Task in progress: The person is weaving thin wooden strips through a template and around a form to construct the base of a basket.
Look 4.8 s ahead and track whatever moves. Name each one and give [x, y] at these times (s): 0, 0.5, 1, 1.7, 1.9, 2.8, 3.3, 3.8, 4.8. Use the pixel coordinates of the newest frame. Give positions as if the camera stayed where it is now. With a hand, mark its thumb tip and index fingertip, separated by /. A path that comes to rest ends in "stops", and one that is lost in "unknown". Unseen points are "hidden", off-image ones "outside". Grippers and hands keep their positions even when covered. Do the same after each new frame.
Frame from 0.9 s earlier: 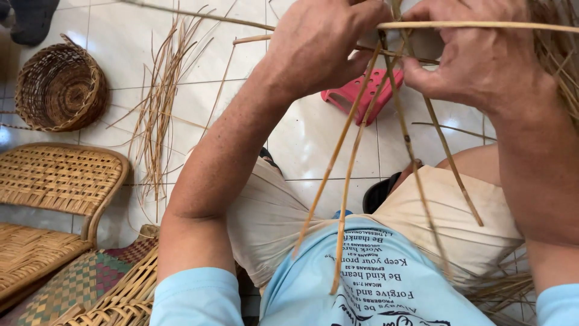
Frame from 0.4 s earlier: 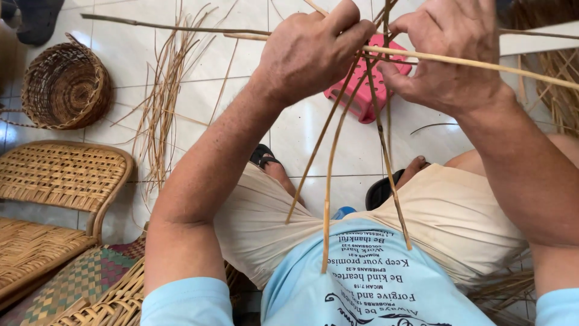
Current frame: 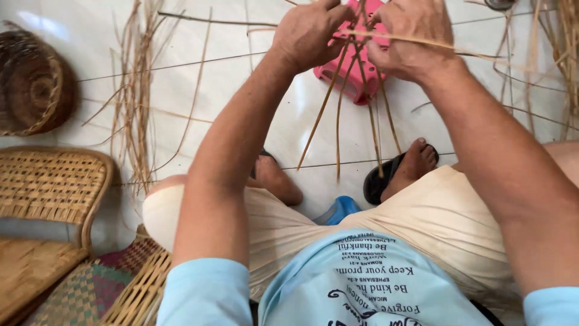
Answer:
star-shaped basket frame of crossed sticks: [355, 42] [347, 64] [330, 80] [332, 76] [332, 72] stops
long pale weaving strip: [389, 37] [365, 45] [351, 60] [345, 61] [347, 56] [338, 44] [333, 44] [319, 43] [317, 45]
pink perforated plastic stool: [356, 53] [368, 45] [350, 62] stops
left hand: [340, 39]/[347, 22] [335, 63]/[337, 50] [320, 79]/[320, 67] [324, 80]/[327, 62] [324, 73]/[327, 60] [319, 54]/[313, 58] [325, 53]/[311, 56] [320, 55]/[310, 60] [308, 62]/[306, 57]
right hand: [373, 37]/[379, 26] [376, 67]/[389, 42] [353, 88]/[367, 62] [342, 80]/[340, 60] [343, 74]/[342, 60] [342, 75]/[343, 60] [342, 75]/[342, 60] stops

